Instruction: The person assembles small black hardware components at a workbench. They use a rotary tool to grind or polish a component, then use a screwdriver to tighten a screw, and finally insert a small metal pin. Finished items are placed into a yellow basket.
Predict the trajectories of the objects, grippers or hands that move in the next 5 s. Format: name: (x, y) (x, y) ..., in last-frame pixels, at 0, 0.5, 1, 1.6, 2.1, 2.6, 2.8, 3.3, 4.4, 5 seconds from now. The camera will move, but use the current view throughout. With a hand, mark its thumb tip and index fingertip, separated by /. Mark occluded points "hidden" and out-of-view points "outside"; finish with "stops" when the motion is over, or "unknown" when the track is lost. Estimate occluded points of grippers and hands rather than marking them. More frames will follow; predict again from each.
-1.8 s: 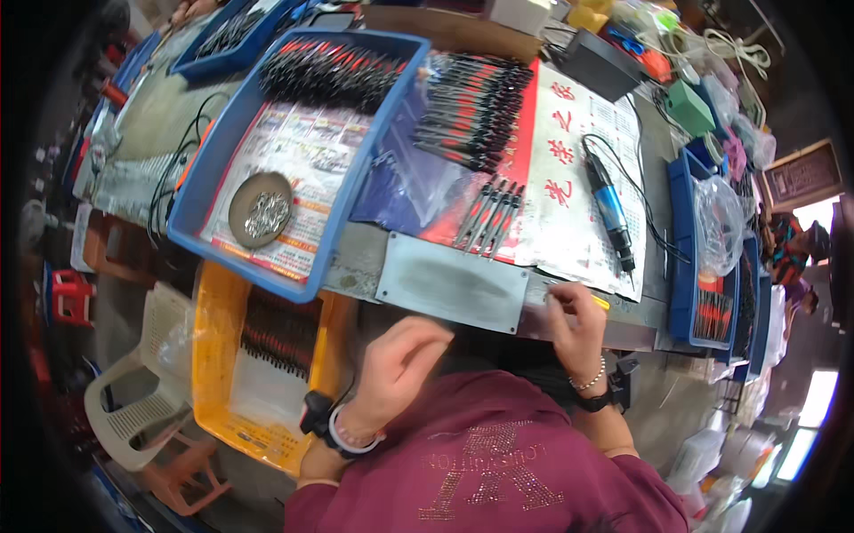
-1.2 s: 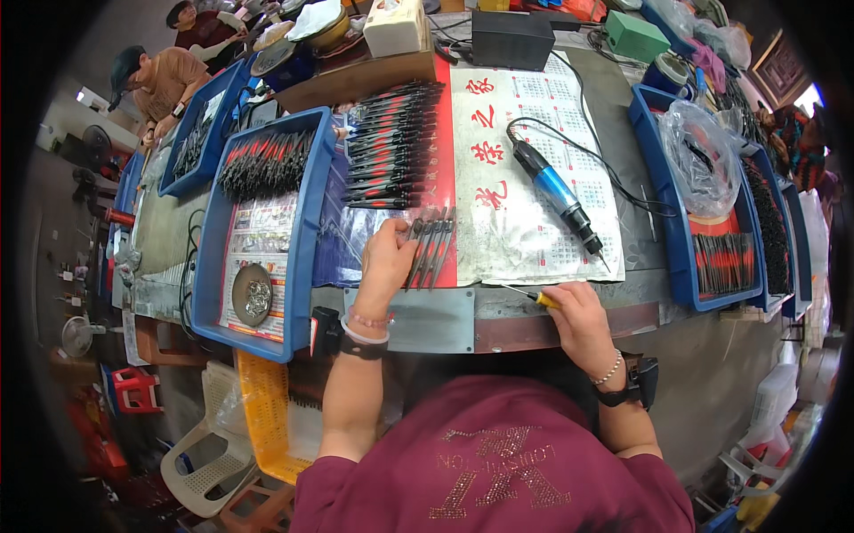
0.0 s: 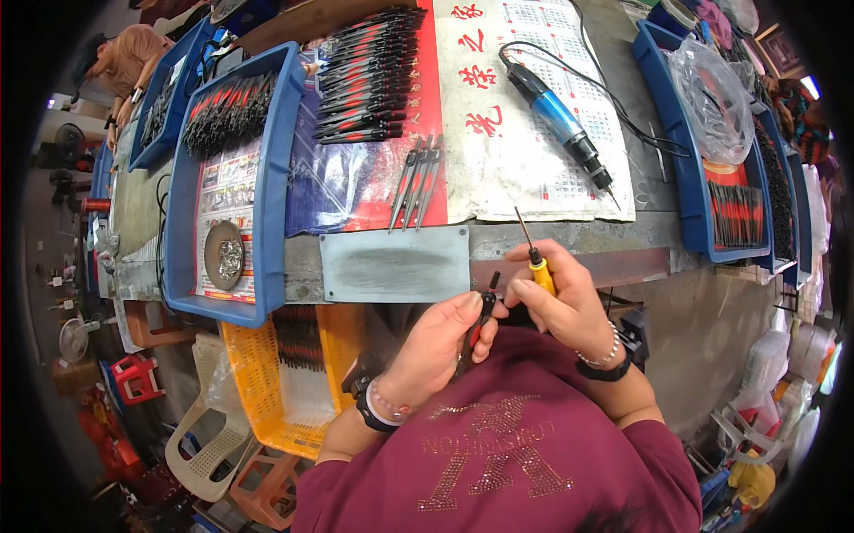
yellow-handled screwdriver: (538, 264) (529, 319) (522, 309) (510, 302) (504, 305) (504, 304) (501, 301) (499, 301) hidden (540, 231)
black and red drawing compass: (478, 322) (456, 286) (459, 285) (461, 289) (459, 287) (442, 279) (443, 279) (450, 288) (451, 290) (484, 311)
left hand: (477, 295)/(503, 310) (461, 294)/(476, 281) (468, 294)/(477, 277) (465, 295)/(464, 272) (460, 292)/(458, 271) (453, 285)/(461, 273) (454, 285)/(462, 274) (454, 294)/(454, 276) (456, 294)/(467, 269) (477, 322)/(484, 309)
right hand: (516, 289)/(515, 268) (528, 337)/(526, 304) (524, 328)/(522, 297) (517, 325)/(515, 296) (514, 313)/(498, 307) (511, 325)/(509, 296) (511, 321)/(508, 292) (510, 319)/(507, 296) (535, 277)/(520, 257) (472, 346)/(472, 345)

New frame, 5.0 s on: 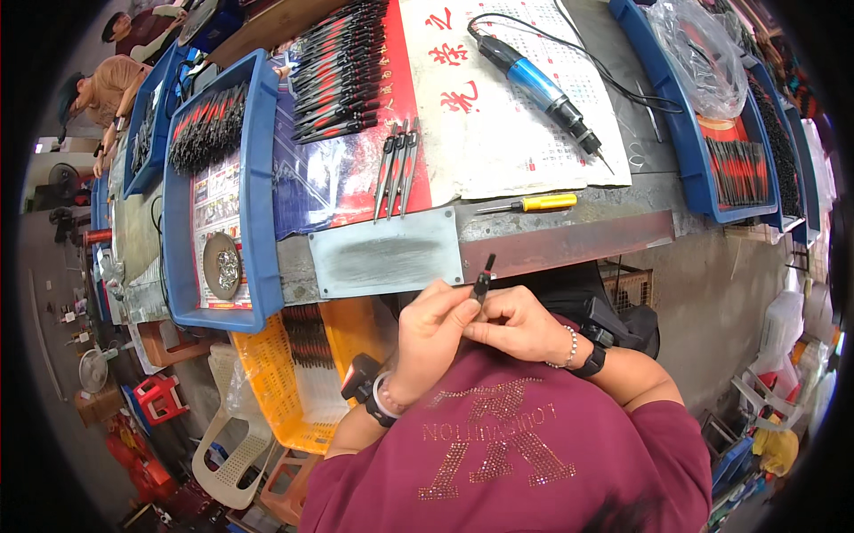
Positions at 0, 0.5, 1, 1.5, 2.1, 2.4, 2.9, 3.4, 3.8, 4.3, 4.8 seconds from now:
black and red drawing compass: (479, 293) (486, 299) (485, 297) (485, 300) (468, 309) (460, 301) (475, 309) (460, 338) (461, 334) (460, 330) (467, 314)
left hand: (473, 305)/(479, 292) (475, 308)/(482, 294) (474, 308)/(484, 291) (473, 314)/(479, 306) (469, 297)/(493, 295) (452, 299)/(473, 293) (482, 315)/(476, 294) (464, 298)/(494, 317) (465, 294)/(490, 321) (461, 290)/(486, 319) (462, 281)/(490, 309)
right hand: (470, 331)/(471, 329) (466, 335)/(478, 346) (465, 334)/(475, 345) (468, 342)/(480, 351) (475, 329)/(474, 334) (506, 285)/(499, 279) (497, 278)/(492, 287) (491, 276)/(485, 291) (483, 275)/(478, 290) (480, 271)/(478, 287) (483, 257)/(482, 276)

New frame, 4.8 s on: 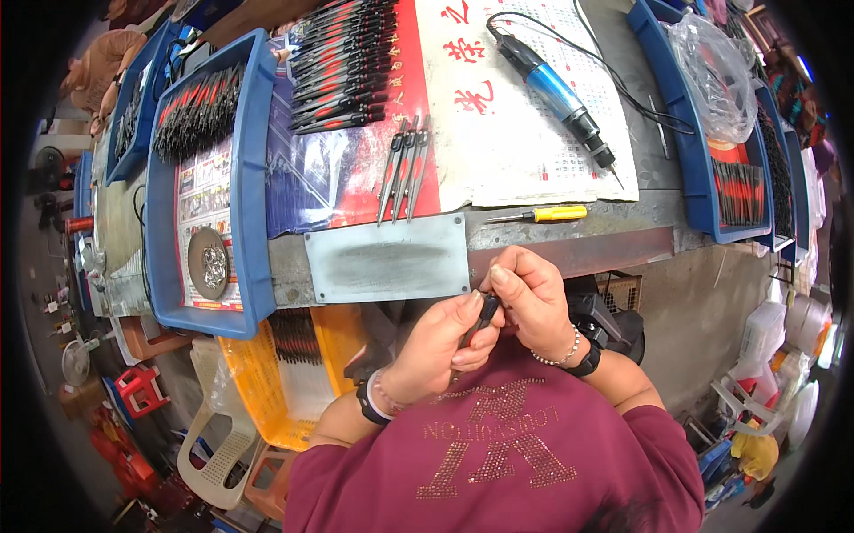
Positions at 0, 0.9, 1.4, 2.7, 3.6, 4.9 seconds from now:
black and red drawing compass: (476, 326) (516, 317) (528, 313) (364, 329) (352, 379) (359, 385)
left hand: (472, 293)/(499, 322) (498, 273)/(524, 306) (503, 273)/(529, 305) (387, 339)/(389, 320) (359, 382)/(356, 378) (339, 381)/(340, 378)
right hand: (496, 270)/(492, 288) (530, 248)/(518, 270) (538, 247)/(525, 268) (451, 294)/(446, 305) (456, 256)/(460, 261) (455, 261)/(458, 267)

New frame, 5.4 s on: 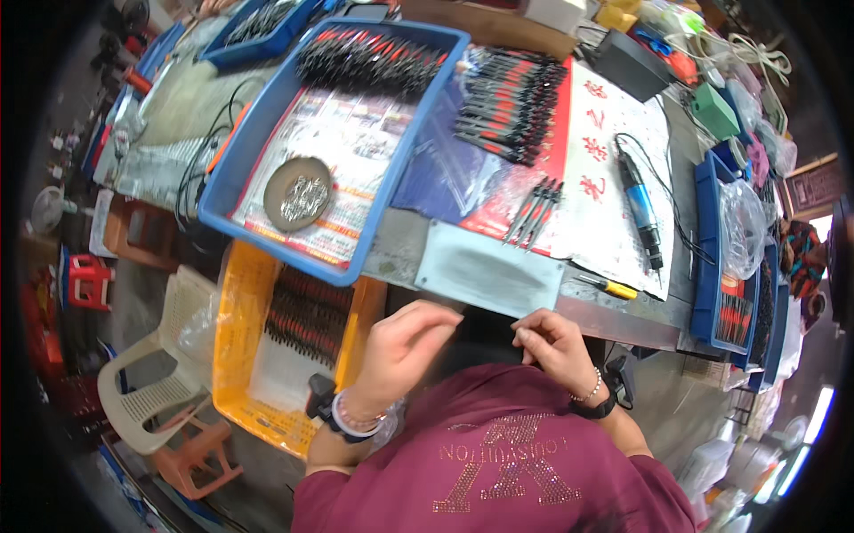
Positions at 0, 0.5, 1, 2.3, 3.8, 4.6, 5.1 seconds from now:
yellow-handled screwdriver: (610, 286) (610, 286) (604, 303) (594, 337) (580, 329) stops
black and red drawing compass: (526, 209) (514, 197) (540, 262) (552, 302) (535, 291) (535, 301) (540, 303)
left hand: (446, 330)/(453, 320) (511, 199)/(512, 174) (546, 272)/(549, 261) (557, 310)/(561, 298) (542, 298)/(546, 296) (538, 308)/(540, 296) (546, 309)/(547, 298)
right hand: (522, 333)/(517, 331) (623, 322)/(628, 310) (611, 319)/(612, 304) (589, 347)/(600, 322) (581, 345)/(590, 317) (581, 339)/(585, 322) (588, 334)/(580, 328)

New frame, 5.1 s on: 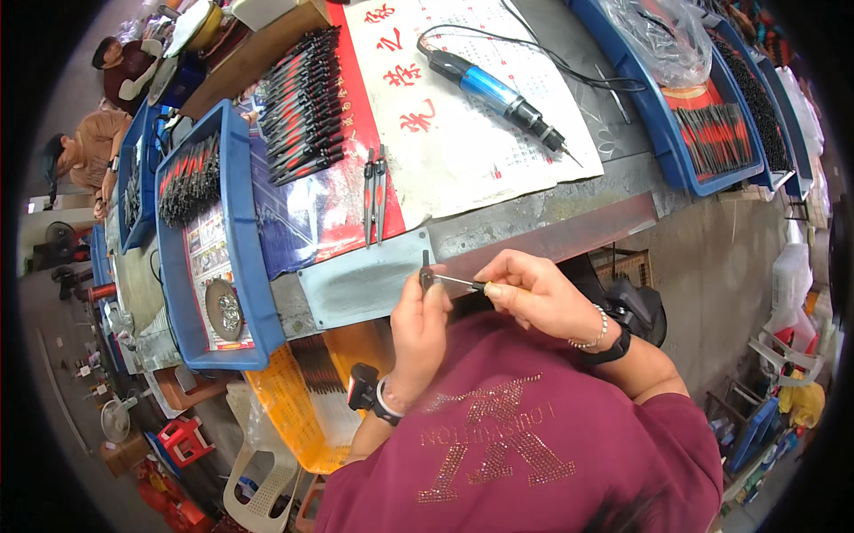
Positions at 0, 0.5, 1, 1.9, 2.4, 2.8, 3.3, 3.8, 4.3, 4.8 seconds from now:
yellow-handled screwdriver: (486, 288) (503, 216) stops
black and red drawing compass: (426, 282) (443, 291) (458, 301) (457, 311) (458, 315) (457, 318) (460, 326) (456, 349) (443, 372) (440, 364)
left hand: (437, 284)/(438, 268) (446, 302)/(451, 301) (449, 313)/(452, 301) (450, 324)/(452, 318) (449, 327)/(453, 323) (449, 328)/(453, 325) (444, 340)/(451, 330) (458, 351)/(473, 355) (442, 336)/(473, 357) (432, 331)/(460, 354)
right hand: (495, 287)/(487, 281) (463, 333)/(463, 320) (447, 343)/(460, 350) (445, 354)/(468, 360) (447, 357)/(474, 363) (451, 359)/(469, 365) (460, 344)/(464, 344) (469, 321)/(462, 322) (472, 315)/(461, 328) (453, 308)/(448, 323)

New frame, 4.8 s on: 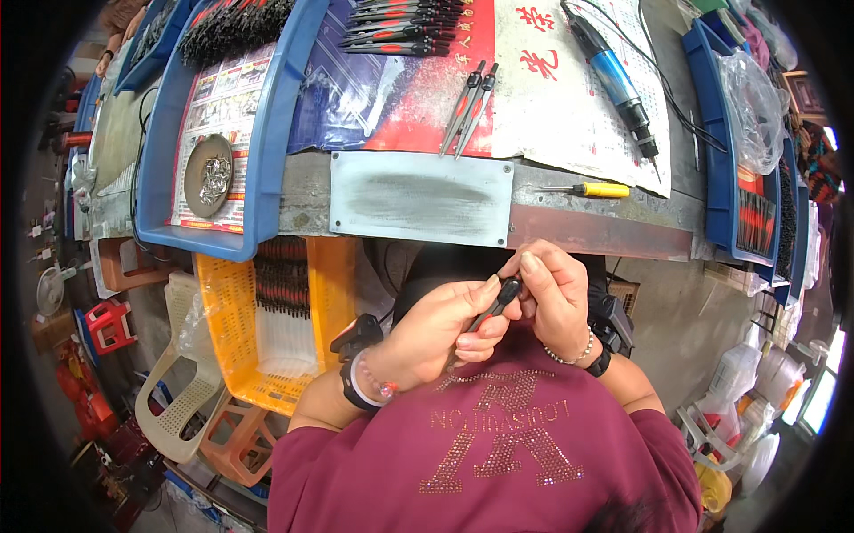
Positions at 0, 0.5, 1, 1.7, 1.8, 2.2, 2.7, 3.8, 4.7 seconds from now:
black and red drawing compass: (486, 317) (473, 320) (431, 309) (285, 333) (304, 333) (340, 332) (340, 334) hidden hidden
left hand: (489, 276)/(512, 312) (474, 274)/(504, 309) (422, 319)/(429, 288) (279, 328)/(275, 324) (305, 335)/(301, 332) (340, 336)/(336, 333) (340, 337)/(336, 338) (290, 324)/(294, 322) (447, 99)/(438, 77)
right hand: (528, 259)/(509, 273) (512, 251)/(495, 270) (481, 228)/(461, 249) (399, 288)/(399, 288) (410, 298)/(411, 295) (420, 310)/(421, 308) (422, 319)/(423, 314) (451, 308)/(446, 296) (596, 209)/(596, 190)

